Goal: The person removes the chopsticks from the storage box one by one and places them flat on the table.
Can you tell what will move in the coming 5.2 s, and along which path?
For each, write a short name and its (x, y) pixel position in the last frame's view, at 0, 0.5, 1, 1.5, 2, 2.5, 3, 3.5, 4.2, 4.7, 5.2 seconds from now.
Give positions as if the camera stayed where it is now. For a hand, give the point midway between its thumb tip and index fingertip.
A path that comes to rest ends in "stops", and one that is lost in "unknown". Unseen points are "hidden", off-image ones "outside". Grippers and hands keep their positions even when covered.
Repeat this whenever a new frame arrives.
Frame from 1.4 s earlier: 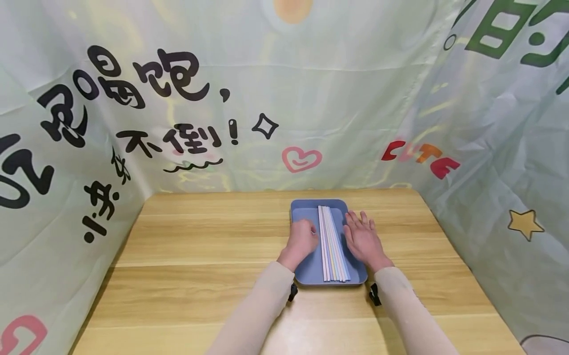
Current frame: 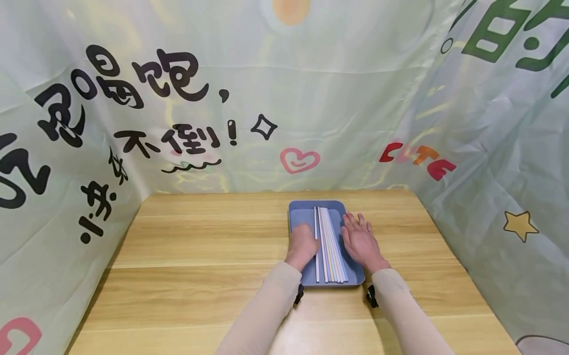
pale pink chopstick: (317, 244) (313, 244) (300, 230) (273, 235) (269, 245) (276, 249) stops
left hand: (318, 245) (319, 244) (305, 229) (278, 234) (274, 245) (280, 249) (280, 250) (282, 245) (308, 227) (320, 237) (325, 244)

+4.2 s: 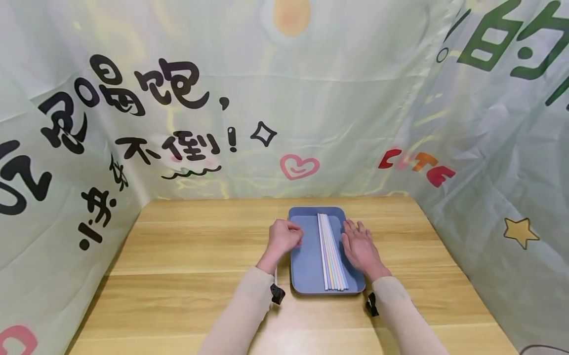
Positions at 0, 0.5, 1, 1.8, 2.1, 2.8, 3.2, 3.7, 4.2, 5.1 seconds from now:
pale pink chopstick: (322, 250) (322, 250) (322, 250) (321, 251) (319, 250) (316, 247) (306, 241) (280, 242) (267, 250) (266, 255)
left hand: (308, 232) (320, 243) (325, 251) (326, 251) (324, 252) (324, 251) (311, 243) (285, 244) (272, 252) (270, 258)

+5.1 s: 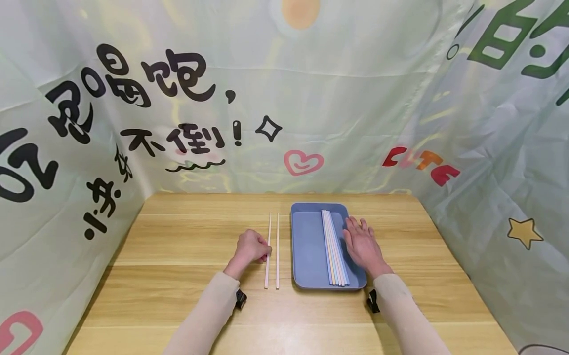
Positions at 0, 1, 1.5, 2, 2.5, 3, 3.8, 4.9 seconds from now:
periwinkle blue chopstick: (325, 248) (325, 248) (325, 248) (325, 248) (325, 248) (325, 247) (322, 248) (298, 233)
left hand: (272, 253) (307, 233) (329, 247) (334, 253) (334, 251) (332, 251) (329, 255) (304, 237)

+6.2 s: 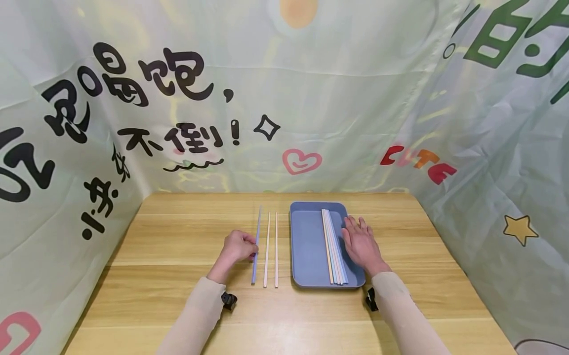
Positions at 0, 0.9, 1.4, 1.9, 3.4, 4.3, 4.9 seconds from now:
pale yellow chopstick: (327, 246) (327, 246) (327, 246) (327, 246) (326, 246) (324, 247) (314, 238)
left hand: (261, 249) (261, 252) (279, 237) (313, 236) (334, 254) (332, 256) (320, 245)

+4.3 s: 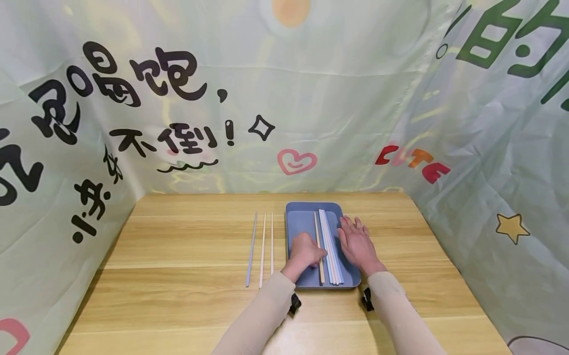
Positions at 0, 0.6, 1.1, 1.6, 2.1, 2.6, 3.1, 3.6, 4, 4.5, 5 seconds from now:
pale yellow chopstick: (319, 248) (309, 239) (288, 236) (265, 236) (250, 242) (243, 248) stops
left hand: (328, 256) (315, 246) (294, 243) (269, 243) (254, 249) (247, 254) (245, 256) (245, 255) (266, 238) (305, 237) (326, 247)

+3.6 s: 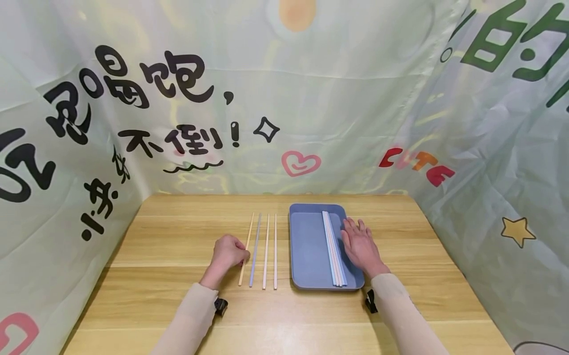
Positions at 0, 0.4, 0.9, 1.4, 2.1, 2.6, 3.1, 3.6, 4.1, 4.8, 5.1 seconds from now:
pale ice-blue chopstick: (328, 248) (328, 248) (328, 248) (328, 248) (328, 248) (329, 248) (326, 248) (324, 249) (320, 246) (290, 232) (275, 234)
left hand: (249, 255) (269, 238) (309, 238) (329, 249) (337, 256) (336, 256) (332, 256) (330, 259) (326, 255) (295, 239) (280, 241)

